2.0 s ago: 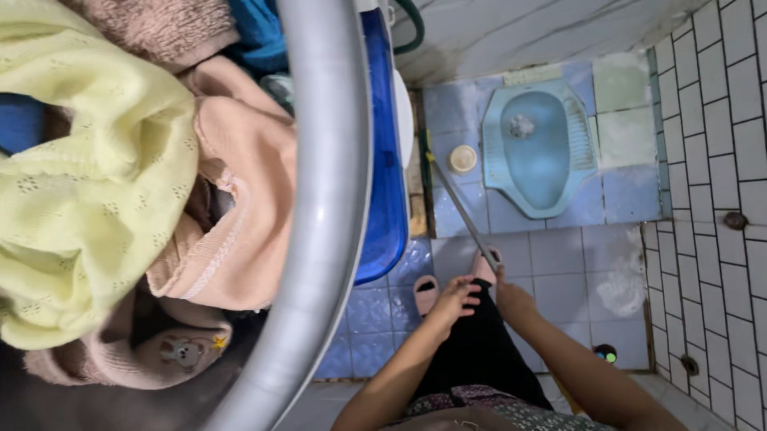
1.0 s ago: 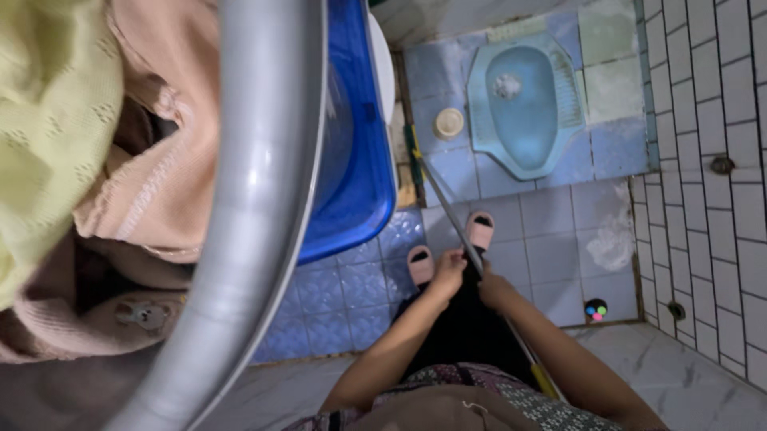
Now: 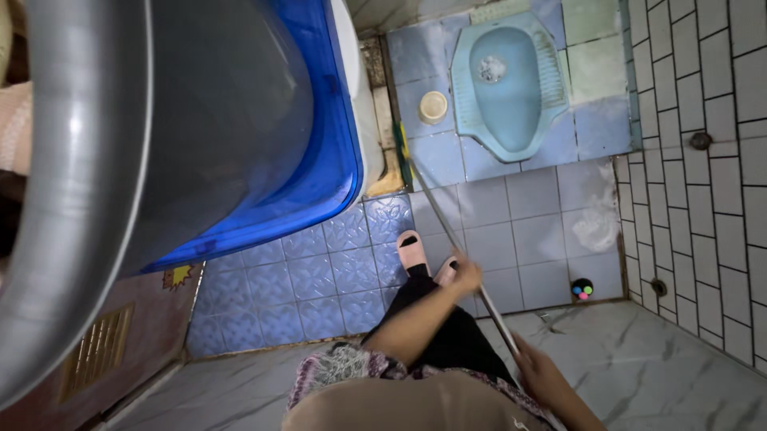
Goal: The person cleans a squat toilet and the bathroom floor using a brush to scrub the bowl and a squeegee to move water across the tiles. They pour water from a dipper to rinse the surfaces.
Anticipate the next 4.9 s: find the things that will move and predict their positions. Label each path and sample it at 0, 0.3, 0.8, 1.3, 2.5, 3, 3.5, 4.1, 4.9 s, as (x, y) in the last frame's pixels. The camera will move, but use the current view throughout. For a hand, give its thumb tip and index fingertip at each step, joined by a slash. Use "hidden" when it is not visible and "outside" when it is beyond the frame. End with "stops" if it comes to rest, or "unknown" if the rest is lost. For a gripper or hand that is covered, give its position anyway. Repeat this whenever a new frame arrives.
long-handled floor squeegee with yellow grip: (465, 263) (472, 253) (464, 237) (494, 245) (467, 158) (477, 188) (496, 258) (494, 251) (503, 223)
left hand: (482, 283)/(476, 272) (497, 256)/(497, 258) (492, 255)/(463, 230) (516, 273)/(485, 244) (482, 188)/(461, 161) (494, 227)/(474, 195) (510, 307)/(492, 261) (502, 289)/(492, 242) (513, 269)/(499, 227)
right hand: (512, 352)/(509, 334) (539, 361)/(535, 337) (524, 338)/(522, 315) (548, 363)/(539, 352) (485, 254)/(493, 233) (493, 285)/(500, 270) (509, 388)/(515, 369) (488, 372)/(499, 353) (499, 338)/(510, 320)

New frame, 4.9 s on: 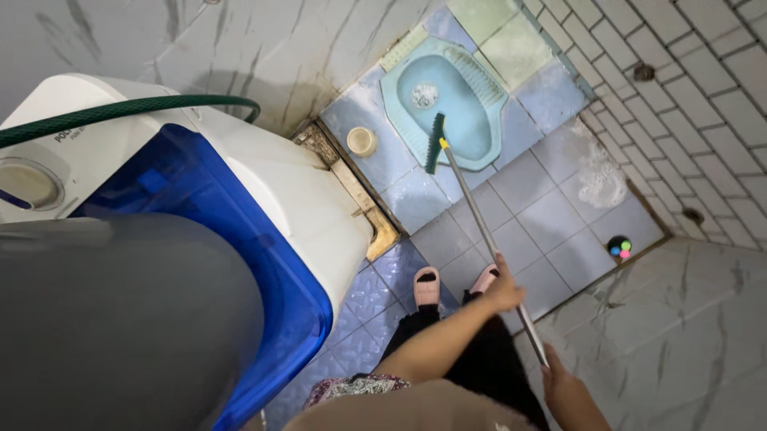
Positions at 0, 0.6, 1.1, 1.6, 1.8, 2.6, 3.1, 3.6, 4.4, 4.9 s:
long-handled floor squeegee with yellow grip: (494, 251) (567, 188) (535, 217) (430, 180) (444, 167) (411, 144) (406, 159) (395, 181) (369, 115) (410, 7)
white toilet brush with black bristles: hidden hidden hidden outside outside (511, 73) (480, 143) (439, 131) (434, 125) (442, 130)
left hand: (526, 291)/(493, 254) (600, 205)/(550, 193) (540, 193)/(530, 187) (442, 169)/(441, 179) (439, 198)/(441, 208) (402, 138)/(415, 147) (411, 187)/(412, 193) (404, 230)/(405, 243) (393, 80)/(387, 80) (417, 14)/(402, 15)
right hand: (544, 373)/(547, 348) (677, 265)/(665, 246) (646, 220)/(616, 203) outside outside (549, 105)/(554, 92) (500, 154)/(503, 152) (452, 145)/(457, 145) (444, 135)/(450, 140) (450, 139)/(456, 151)

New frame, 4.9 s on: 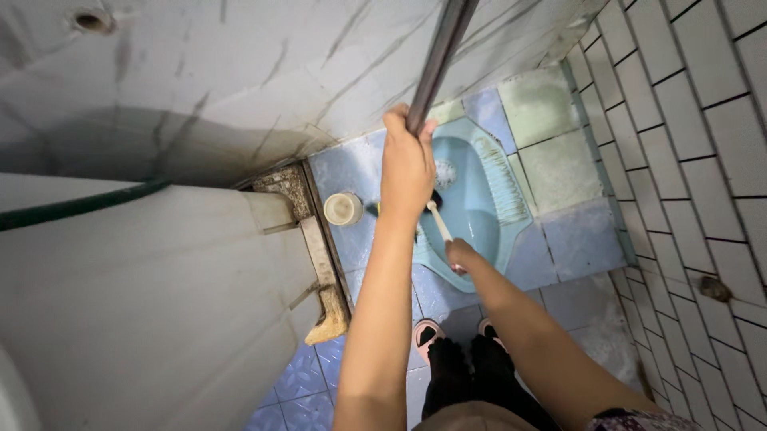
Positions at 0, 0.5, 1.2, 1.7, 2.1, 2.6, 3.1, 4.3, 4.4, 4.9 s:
long-handled floor squeegee with yellow grip: (422, 105) (479, 233) (456, 285) (467, 213) (429, 198) (414, 184) (442, 209) (412, 201) (414, 204) (410, 215)
white toilet brush with black bristles: (440, 223) (506, 246) (493, 166) (477, 262) (459, 252) (465, 265) (454, 259) (458, 198) (440, 211) (490, 254)
left hand: (429, 120)/(406, 110) (461, 262)/(448, 246) (437, 315)/(425, 287) (454, 250)/(439, 236) (422, 223)/(412, 213) (415, 205)/(409, 196) (437, 231)/(434, 218) (415, 225)/(419, 216) (419, 228)/(423, 218) (414, 239)/(418, 230)
right hand: (445, 238)/(447, 256) (500, 285)/(498, 289) (470, 298)/(466, 276) (491, 289)/(494, 280) (471, 276)/(474, 263) (484, 296)/(485, 280) (459, 274)/(463, 261) (459, 216)/(464, 221) (438, 224)/(442, 229) (509, 286)/(517, 286)

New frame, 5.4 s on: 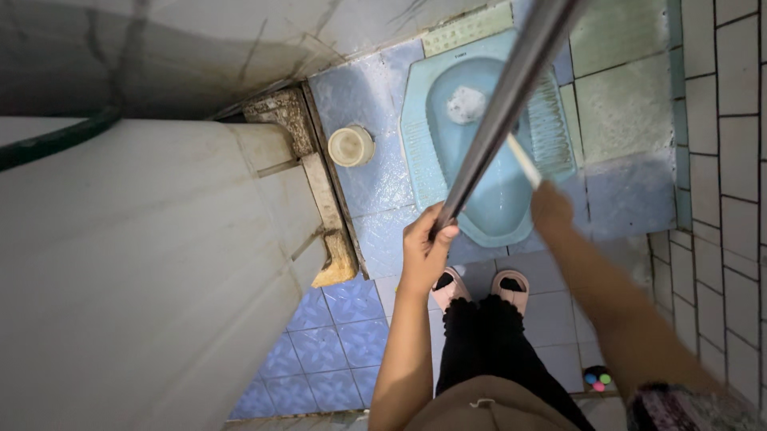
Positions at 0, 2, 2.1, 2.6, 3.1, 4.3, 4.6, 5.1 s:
long-handled floor squeegee with yellow grip: (461, 192) (402, 198) (394, 201) (392, 214) (419, 204) (415, 199) (410, 209) (427, 213)
white toilet brush with black bristles: (521, 158) (448, 187) (430, 183) (446, 243) (498, 235) (522, 122) (484, 170) (480, 232)
left hand: (459, 227)/(454, 202) (402, 235)/(408, 214) (398, 236)/(404, 216) (392, 253)/(396, 227) (420, 246)/(424, 226) (416, 238)/(419, 222) (409, 243)/(412, 228) (420, 252)/(417, 231)
right hand: (536, 195)/(541, 193) (469, 208)/(466, 215) (445, 196)/(451, 199) (468, 265)/(479, 252) (514, 278)/(521, 277) (540, 156)/(554, 155) (496, 192)/(505, 205) (476, 243)/(477, 248)

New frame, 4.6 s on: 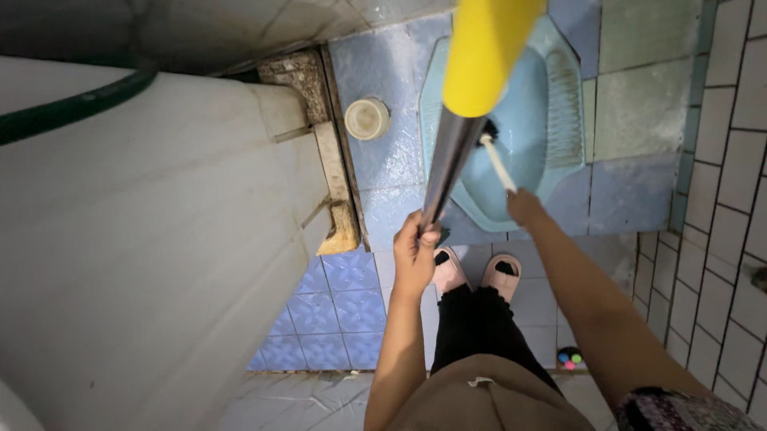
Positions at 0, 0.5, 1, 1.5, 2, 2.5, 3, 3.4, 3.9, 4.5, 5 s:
long-handled floor squeegee with yellow grip: (437, 198) (452, 203) (466, 205) (444, 208) (394, 222) (314, 304) (324, 306) (336, 288) (326, 282) (397, 309) outside
white toilet brush with black bristles: (497, 160) (487, 220) (531, 249) (541, 199) (514, 232) (408, 154) (347, 133) (329, 143) (336, 134) (344, 121) (344, 121)
left hand: (435, 231)/(435, 216) (444, 239)/(440, 218) (454, 241)/(448, 217) (442, 243)/(441, 221) (416, 262)/(417, 253) (352, 318)/(359, 300) (346, 332)/(357, 306) (362, 325)/(372, 300) (345, 311)/(355, 299) (388, 338)/(378, 315) outside
right hand: (506, 183)/(512, 196) (481, 230)/(481, 235) (546, 280)/(560, 279) (557, 235)/(570, 235) (532, 238)/(542, 242) (439, 199)/(440, 172) (354, 141)/(349, 115) (349, 177)/(304, 142) (340, 131)/(313, 116) (456, 279)/(463, 244) outside

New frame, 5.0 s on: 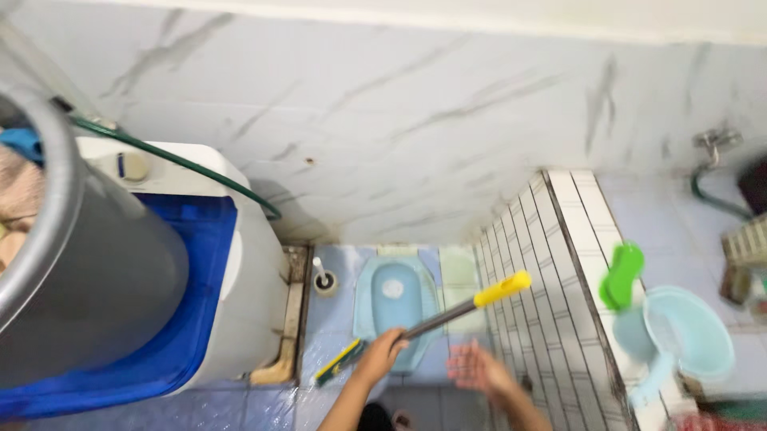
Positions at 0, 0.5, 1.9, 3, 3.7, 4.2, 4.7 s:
long-handled floor squeegee with yellow grip: (422, 328) (494, 222) (499, 253) (504, 291) (513, 307) (516, 310) (519, 315)
light blue water dipper: (686, 338) (686, 338) (579, 346) outside outside outside outside
left hand: (406, 343)/(402, 329) (479, 233)/(478, 220) (502, 273)/(504, 266) (521, 327)/(522, 325) (533, 329)/(536, 327) (528, 338)/(534, 336) (533, 343)/(539, 340)
right hand: (476, 340)/(453, 350) (540, 253)/(518, 252) (552, 394)/(545, 398) outside outside outside outside

